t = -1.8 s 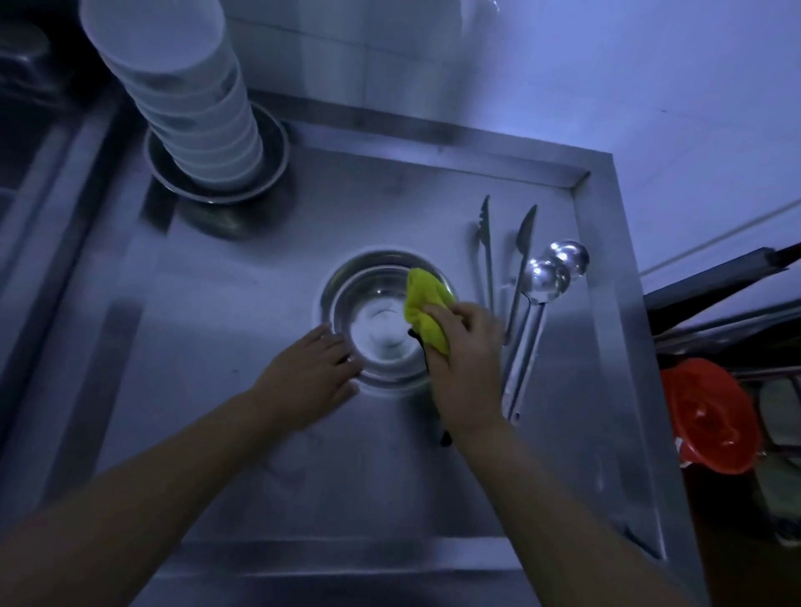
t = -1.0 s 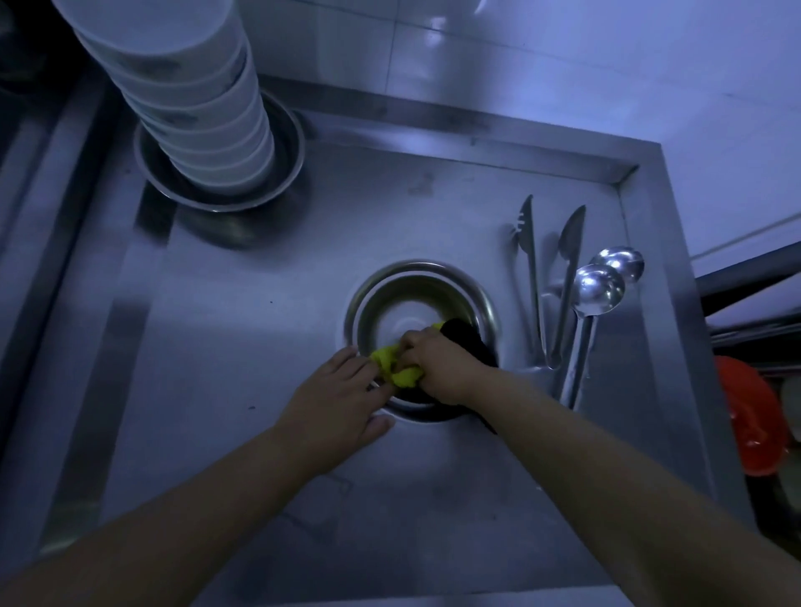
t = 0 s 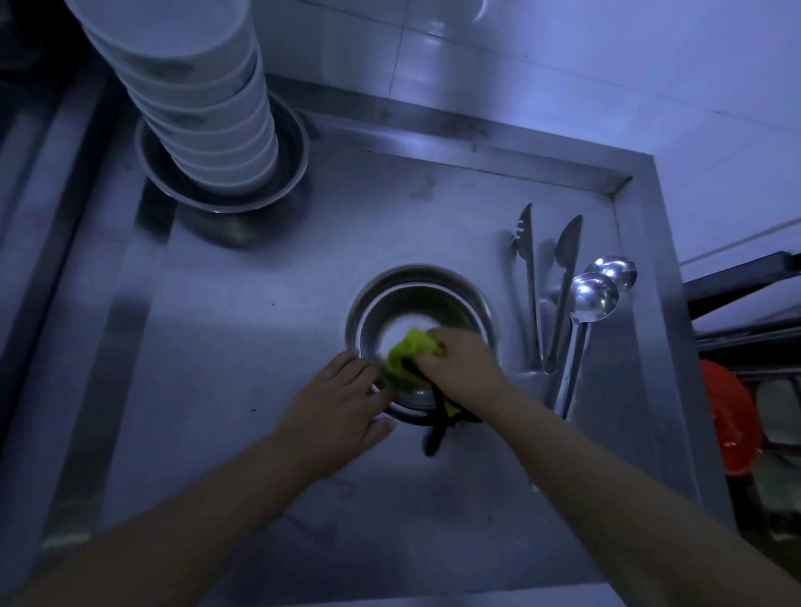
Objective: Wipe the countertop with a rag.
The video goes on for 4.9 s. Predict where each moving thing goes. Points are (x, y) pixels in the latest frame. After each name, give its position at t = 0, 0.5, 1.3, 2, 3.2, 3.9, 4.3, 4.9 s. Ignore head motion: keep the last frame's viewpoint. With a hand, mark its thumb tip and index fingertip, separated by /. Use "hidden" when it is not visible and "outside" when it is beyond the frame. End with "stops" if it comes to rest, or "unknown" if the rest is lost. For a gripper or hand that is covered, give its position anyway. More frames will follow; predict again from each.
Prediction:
yellow-green rag with black trim: (413, 355) (389, 352) (392, 310) (420, 390) (185, 338) (327, 568) (447, 518) outside
left hand: (388, 417)/(380, 400) (388, 418)/(384, 399) (388, 417)/(383, 398) (386, 424)/(379, 398) outside outside/(124, 570) outside outside/(485, 554)
right hand: (417, 351)/(424, 361) (417, 360)/(383, 349) (403, 323)/(388, 299) (433, 394)/(415, 375) (151, 392)/(156, 318) outside/(275, 585) (443, 567)/(407, 517) outside

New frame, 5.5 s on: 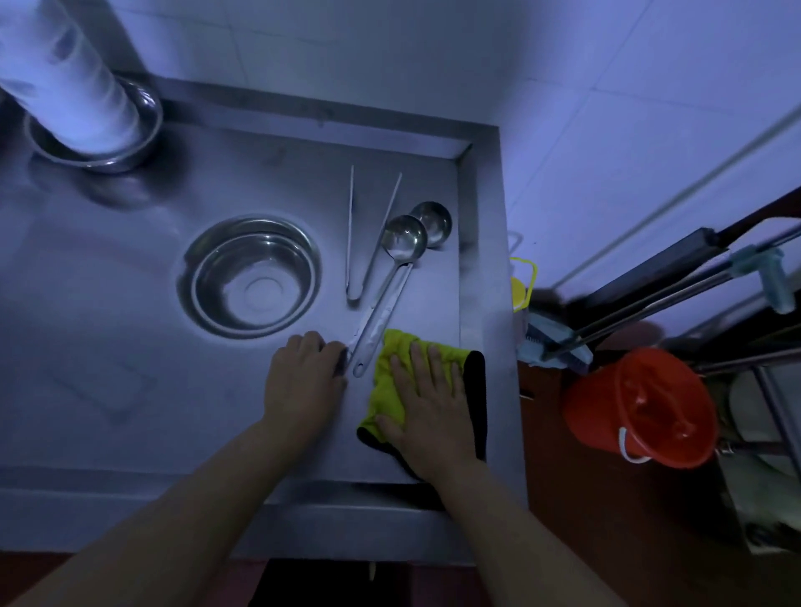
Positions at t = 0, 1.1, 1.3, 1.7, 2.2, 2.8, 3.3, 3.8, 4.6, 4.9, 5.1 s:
yellow-green rag with black trim: (413, 386) (374, 327) (375, 324) (436, 275) (437, 311) (347, 315) (389, 209) (301, 327) (289, 161) (350, 168) (395, 199)
metal tongs: (368, 234) (368, 234) (368, 234) (368, 234) (356, 229) (258, 207) (247, 191) (222, 177) (186, 175) (215, 187) (241, 193)
pair of steel ladles: (394, 278) (394, 278) (394, 278) (394, 278) (388, 244) (290, 211) (275, 196) (252, 184) (217, 177) (247, 192) (271, 198)
left hand: (332, 390)/(331, 369) (342, 365)/(331, 340) (340, 367)/(328, 340) (397, 314)/(358, 263) (355, 275)/(358, 288) (231, 256)/(238, 255) (223, 253)/(224, 244) (198, 252)/(193, 238) (183, 223)/(178, 229) (203, 247)/(202, 245) (224, 250)/(222, 249)
right hand: (379, 414)/(394, 356) (368, 352)/(358, 326) (376, 334)/(371, 326) (450, 283)/(441, 265) (437, 339)/(429, 315) (328, 352)/(315, 317) (363, 233)/(368, 197) (270, 363)/(273, 313) (271, 187)/(261, 149) (323, 189)/(326, 154) (368, 216)/(377, 181)

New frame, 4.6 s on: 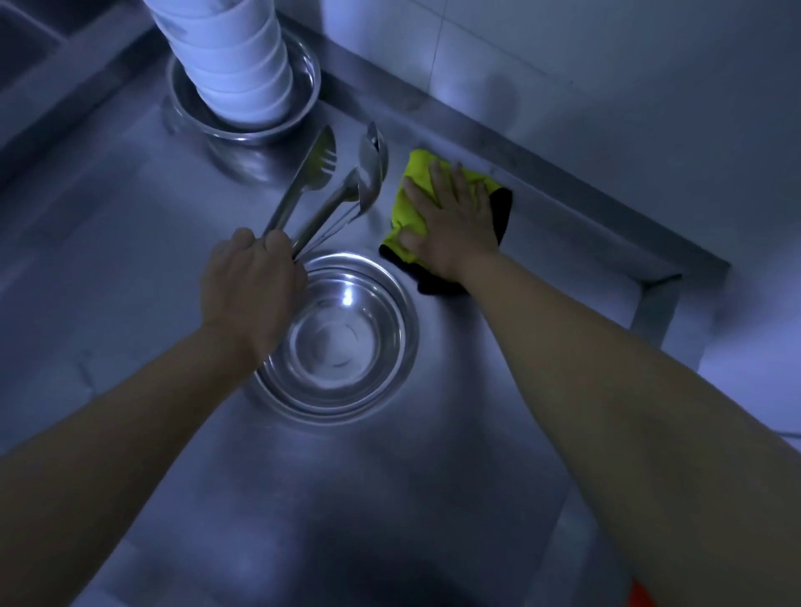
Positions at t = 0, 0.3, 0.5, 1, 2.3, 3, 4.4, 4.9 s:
yellow-green rag with black trim: (436, 210) (505, 252) (545, 321) (469, 554) outside outside outside outside
metal tongs: (309, 200) (336, 229) (362, 255) (446, 366) (466, 429) (466, 429) (466, 429) (479, 414)
pair of steel ladles: (344, 210) (370, 242) (394, 266) (479, 386) (472, 462) stops
left hand: (280, 261)/(271, 270) (290, 300)/(288, 303) (311, 321)/(309, 325) (358, 417)/(369, 428) outside/(452, 570) outside (356, 590)/(361, 545) (429, 457)/(414, 416)
right hand: (399, 233)/(409, 180) (459, 264)/(484, 219) (500, 325)/(532, 284) (408, 574)/(459, 510) outside outside outside (432, 524)/(420, 519)

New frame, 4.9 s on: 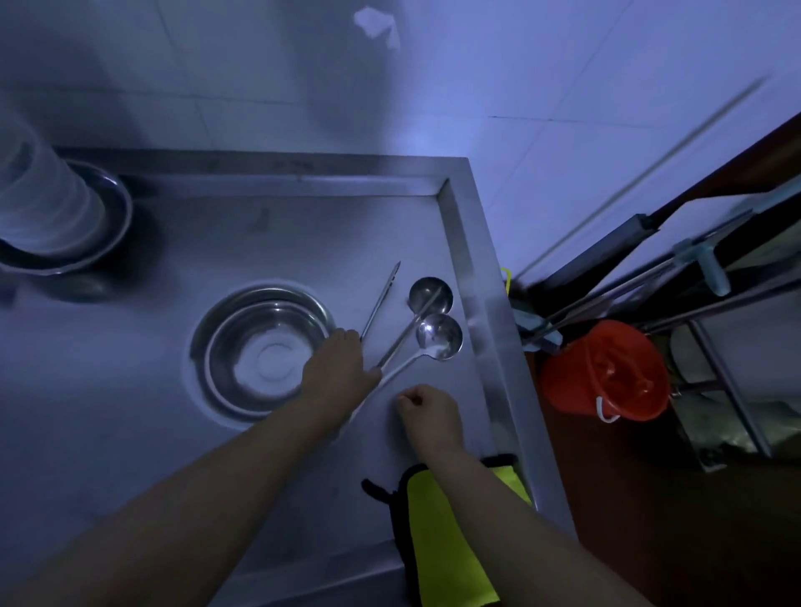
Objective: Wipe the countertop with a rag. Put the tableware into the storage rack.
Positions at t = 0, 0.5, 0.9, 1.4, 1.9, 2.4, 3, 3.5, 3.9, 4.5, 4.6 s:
metal tongs: (389, 323) (318, 295) (269, 306) (136, 459) outside hidden hidden hidden hidden hidden hidden
pair of steel ladles: (411, 350) (398, 355) (405, 357) (352, 359) outside hidden hidden hidden hidden hidden hidden
left hand: (377, 364)/(353, 351) (306, 339)/(282, 331) (261, 351)/(235, 345) (150, 524)/(117, 556) outside unknown
right hand: (404, 397)/(398, 402) (362, 372)/(374, 383) (392, 377)/(399, 387) (363, 393)/(377, 409) outside unknown

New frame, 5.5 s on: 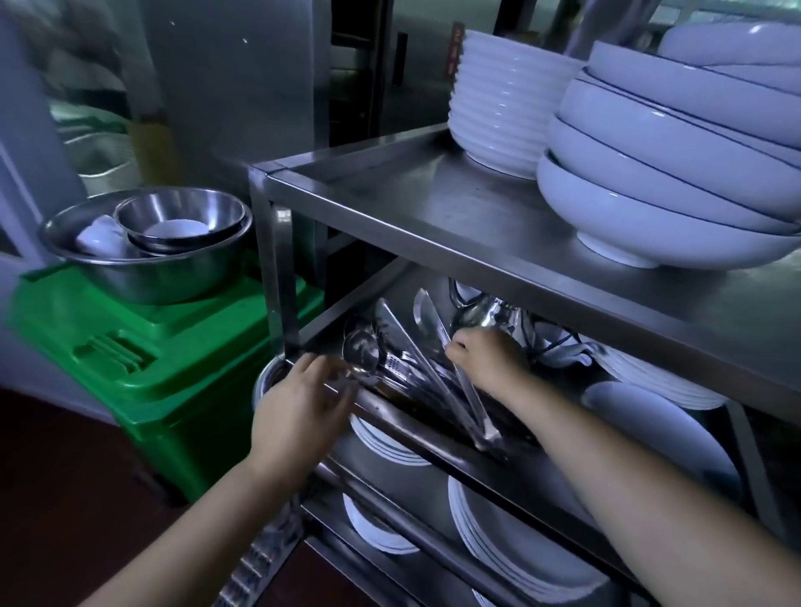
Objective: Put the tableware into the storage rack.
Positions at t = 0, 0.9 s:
left hand: (354, 384)/(350, 371) (389, 384)/(384, 384)
right hand: (451, 344)/(473, 360) (477, 382)/(486, 392)

